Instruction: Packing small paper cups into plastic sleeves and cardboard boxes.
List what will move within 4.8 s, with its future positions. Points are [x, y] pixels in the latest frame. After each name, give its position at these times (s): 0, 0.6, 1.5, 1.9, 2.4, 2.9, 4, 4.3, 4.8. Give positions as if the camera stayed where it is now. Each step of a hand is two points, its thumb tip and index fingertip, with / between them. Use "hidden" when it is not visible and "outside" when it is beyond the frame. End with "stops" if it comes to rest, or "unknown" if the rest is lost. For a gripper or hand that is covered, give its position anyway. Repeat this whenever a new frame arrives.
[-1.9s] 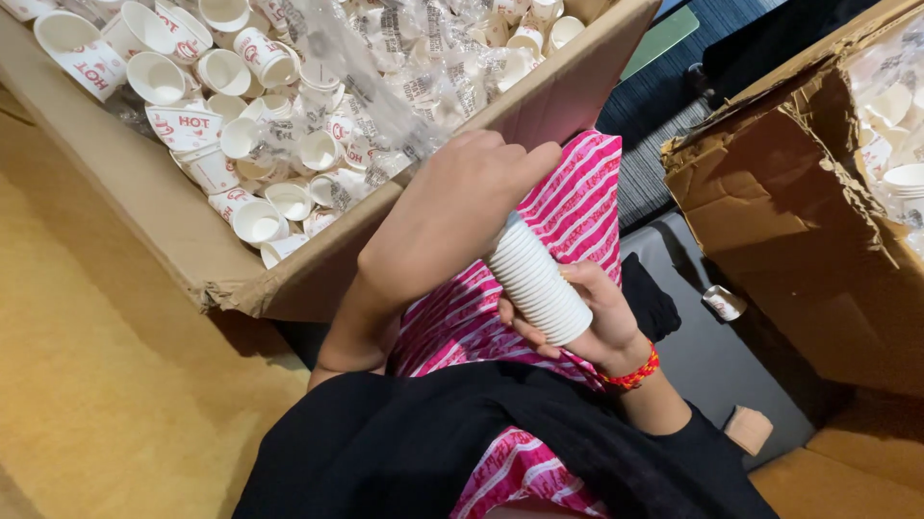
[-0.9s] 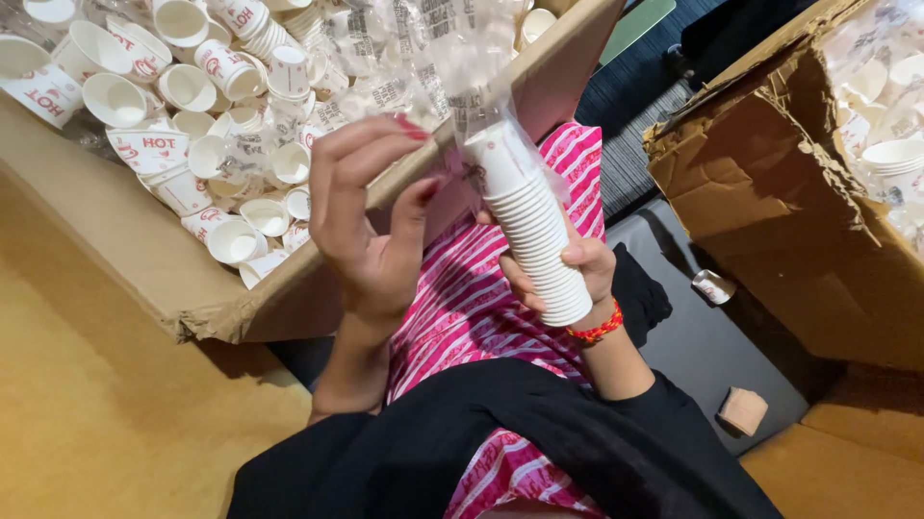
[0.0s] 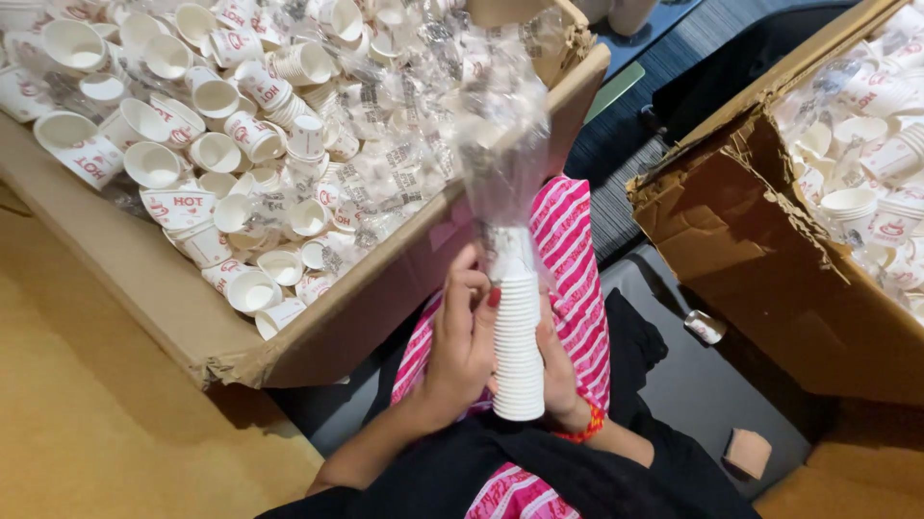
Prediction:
stack of white paper cups: [517, 329] [542, 372] [544, 348] [521, 314] [497, 314] [471, 314] [486, 298] [479, 281] [480, 317]
clear printed plastic sleeve: [502, 159] [554, 248] [545, 341] [516, 309] [492, 311] [468, 314] [484, 293] [476, 276] [480, 312]
left hand: [496, 295]/[489, 287] [525, 350]/[529, 324] [524, 333]/[518, 329] [499, 285]/[500, 291] [483, 287]/[484, 295] [458, 289]/[460, 293] [517, 322]/[468, 247] [510, 299]/[443, 233] [487, 307]/[448, 248]
right hand: [546, 317]/[521, 274] [576, 336]/[574, 349] [574, 345]/[578, 350] [509, 349]/[526, 316] [497, 330]/[491, 315] [487, 324]/[474, 310] [517, 281]/[525, 273] [504, 303]/[518, 284] [506, 293]/[507, 291]

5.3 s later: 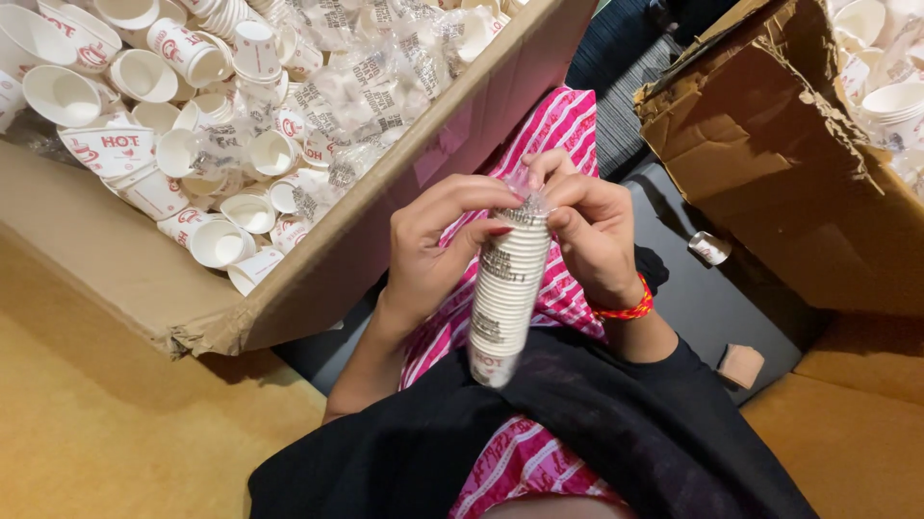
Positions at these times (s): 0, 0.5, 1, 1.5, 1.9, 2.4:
stack of white paper cups: [507, 291] [545, 304] [530, 281] [518, 226] [703, 80] outside
clear printed plastic sleeve: [507, 285] [545, 304] [529, 286] [521, 231] [712, 80] outside
left hand: [502, 217]/[505, 198] [503, 229]/[507, 221] [477, 176]/[500, 180] [450, 178]/[475, 157] [466, 182]/[479, 159] [262, 150]/[221, 138]
right hand: [553, 217]/[538, 218] [553, 206]/[535, 219] [545, 164]/[523, 146] [493, 208]/[513, 142] [567, 135]/[599, 77] outside

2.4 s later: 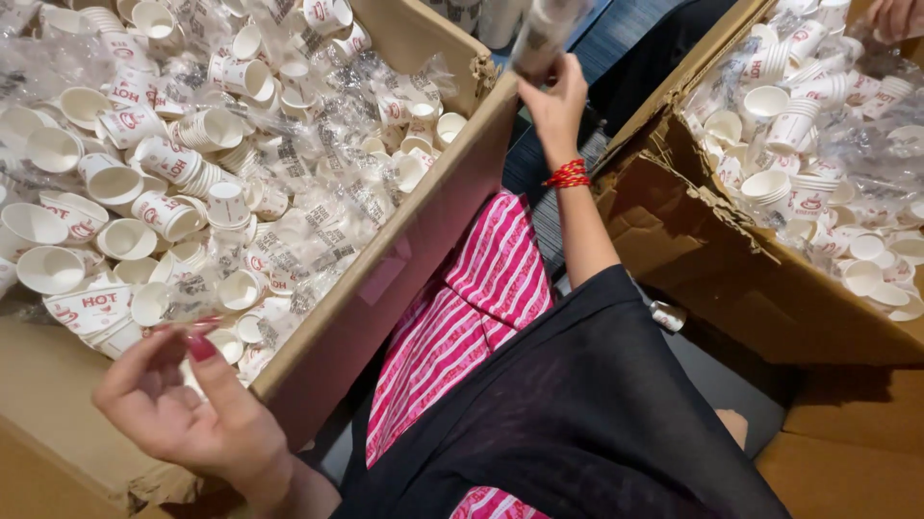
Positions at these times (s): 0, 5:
left hand: [204, 339]/[168, 339] [189, 306]/[125, 278]

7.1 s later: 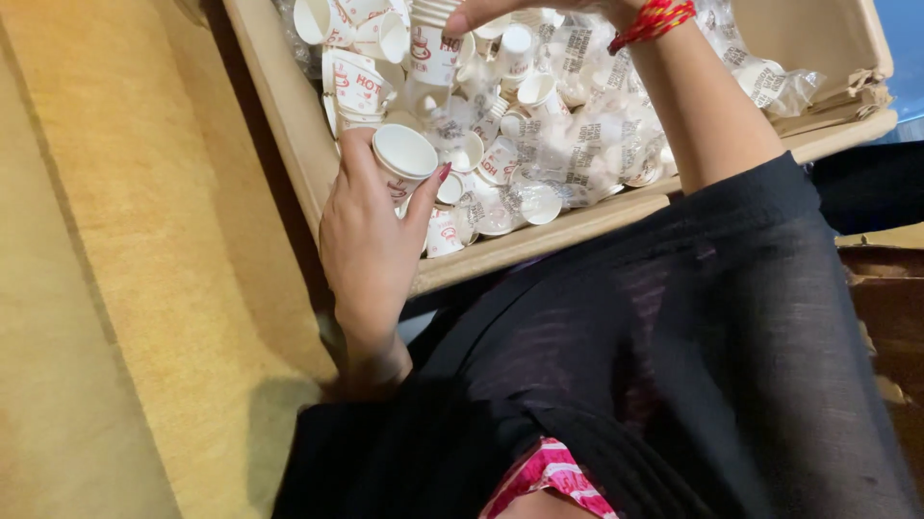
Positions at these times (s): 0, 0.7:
left hand: [443, 167]/[374, 128] [437, 166]/[379, 103]
right hand: [463, 23]/[461, 19] [438, 76]/[436, 45]

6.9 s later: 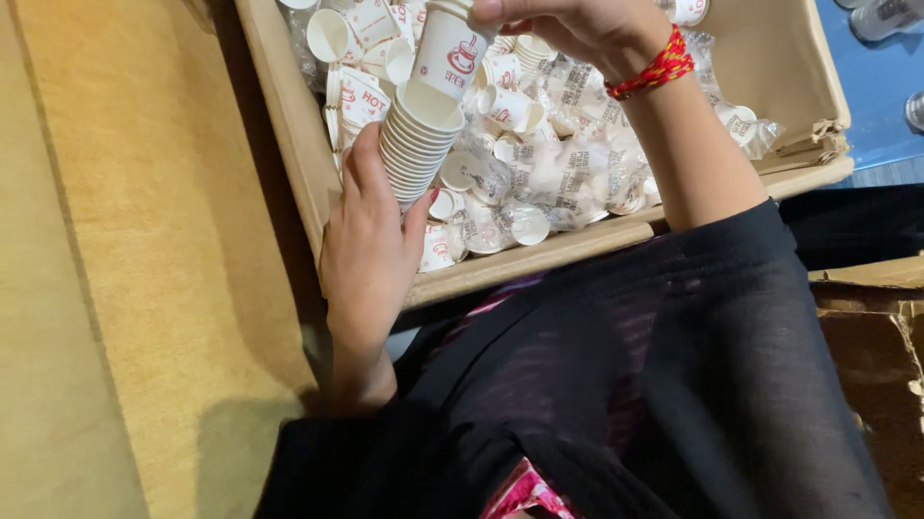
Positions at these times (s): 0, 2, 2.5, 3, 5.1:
stack of white paper cups with red HOT print: [414, 151] [434, 128] [439, 133] [435, 142] [445, 123]
left hand: [432, 190]/[373, 124] [440, 193]/[383, 125] [441, 199]/[389, 132] [439, 203]/[385, 139] [440, 197]/[386, 131]
right hand: [494, 6]/[488, 5] [514, 45]/[524, 24] [493, 35]/[501, 30] [521, 23]/[507, 24] unknown

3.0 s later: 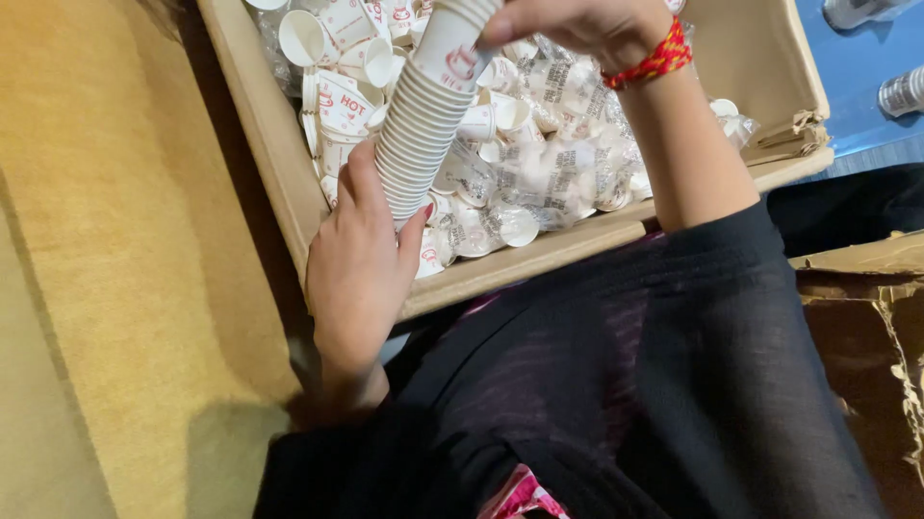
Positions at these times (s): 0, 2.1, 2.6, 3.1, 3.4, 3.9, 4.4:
stack of white paper cups with red HOT print: [420, 141] [430, 122] [420, 120] [457, 138] [547, 282] [718, 329] [807, 374]
left hand: [426, 204]/[368, 139] [427, 197]/[369, 130] [421, 196]/[362, 131] [426, 209]/[394, 132] [512, 319]/[478, 230] [609, 263]/[630, 197] [717, 111]/[738, 96]

